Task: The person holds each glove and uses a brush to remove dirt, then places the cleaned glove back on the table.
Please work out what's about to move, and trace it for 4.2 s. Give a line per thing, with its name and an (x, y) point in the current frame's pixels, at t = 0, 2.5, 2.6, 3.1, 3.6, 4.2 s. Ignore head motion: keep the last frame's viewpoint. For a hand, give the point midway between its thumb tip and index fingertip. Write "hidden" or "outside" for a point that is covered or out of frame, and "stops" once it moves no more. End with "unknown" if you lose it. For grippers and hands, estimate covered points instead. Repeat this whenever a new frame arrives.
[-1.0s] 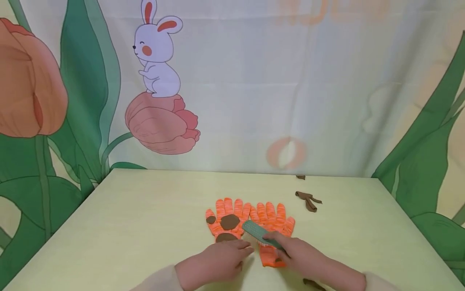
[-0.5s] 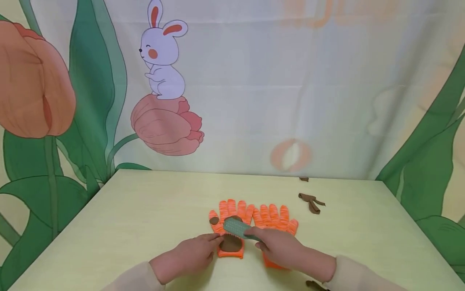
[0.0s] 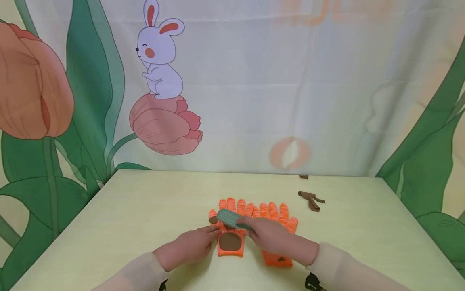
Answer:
green scrub brush: (234, 220) (225, 219) (226, 213) (226, 213) (223, 202) (221, 196)
right hand: (235, 219) (228, 207) (227, 205) (228, 204) (224, 199) (221, 195)

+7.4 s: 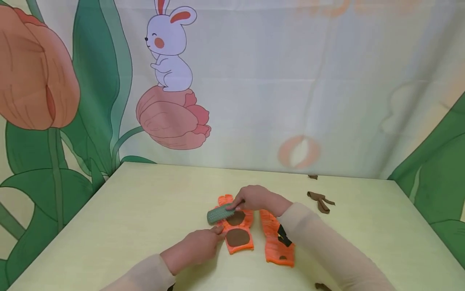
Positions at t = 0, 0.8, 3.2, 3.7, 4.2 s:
green scrub brush: (224, 213) (250, 193) (225, 200) (233, 211) hidden
small brown dirt patch: (221, 214) (221, 214) (214, 196) (208, 199) (208, 199)
right hand: (227, 199) (248, 190) (231, 194) (235, 196) unknown

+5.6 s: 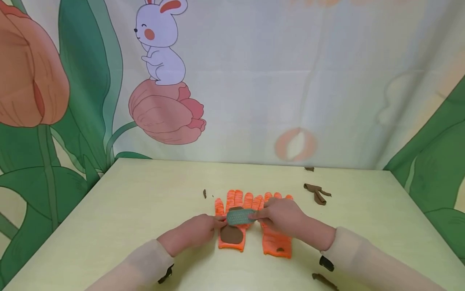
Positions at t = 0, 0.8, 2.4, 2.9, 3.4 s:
green scrub brush: (244, 217) (244, 217) (227, 228) (231, 225) (249, 235)
left hand: (218, 217) (214, 218) (213, 238) stops
right hand: (249, 209) (247, 211) (232, 222) (237, 222) (252, 232)

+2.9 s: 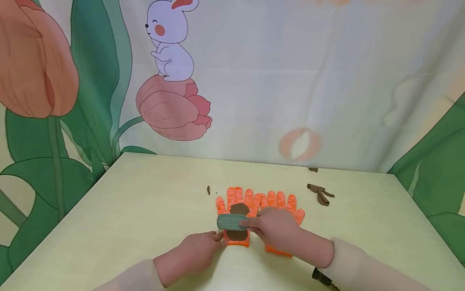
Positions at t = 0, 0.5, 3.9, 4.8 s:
green scrub brush: (235, 222) (252, 233) (305, 221) (245, 199)
orange knit glove: (280, 209) (280, 209) (293, 217) (298, 214)
large oval brown dirt patch: (237, 234) (236, 233) (285, 228) (289, 236)
left hand: (216, 236) (216, 236) (218, 233) (224, 213)
right hand: (241, 219) (255, 230) (300, 222) (245, 198)

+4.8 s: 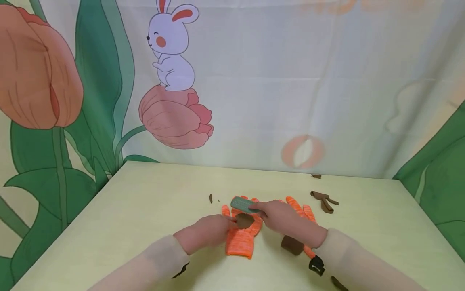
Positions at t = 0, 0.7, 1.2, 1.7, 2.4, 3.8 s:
green scrub brush: (247, 206) (256, 208) (252, 214) (251, 224) (257, 212) (261, 193)
left hand: (226, 221) (225, 216) (224, 221) (222, 224) (220, 227) (220, 230)
right hand: (247, 205) (254, 208) (254, 212) (256, 215) (259, 210) (259, 199)

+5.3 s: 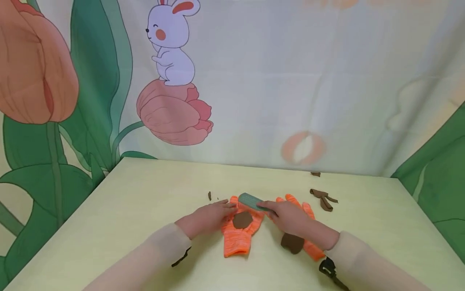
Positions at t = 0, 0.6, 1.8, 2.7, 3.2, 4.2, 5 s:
green scrub brush: (254, 203) (255, 208) (245, 209) (252, 216) (246, 215) (248, 209) (250, 207)
left hand: (228, 208) (230, 204) (230, 202) (234, 201) stops
right hand: (254, 203) (254, 206) (247, 210) (252, 215) (248, 213) (250, 208) (251, 207)

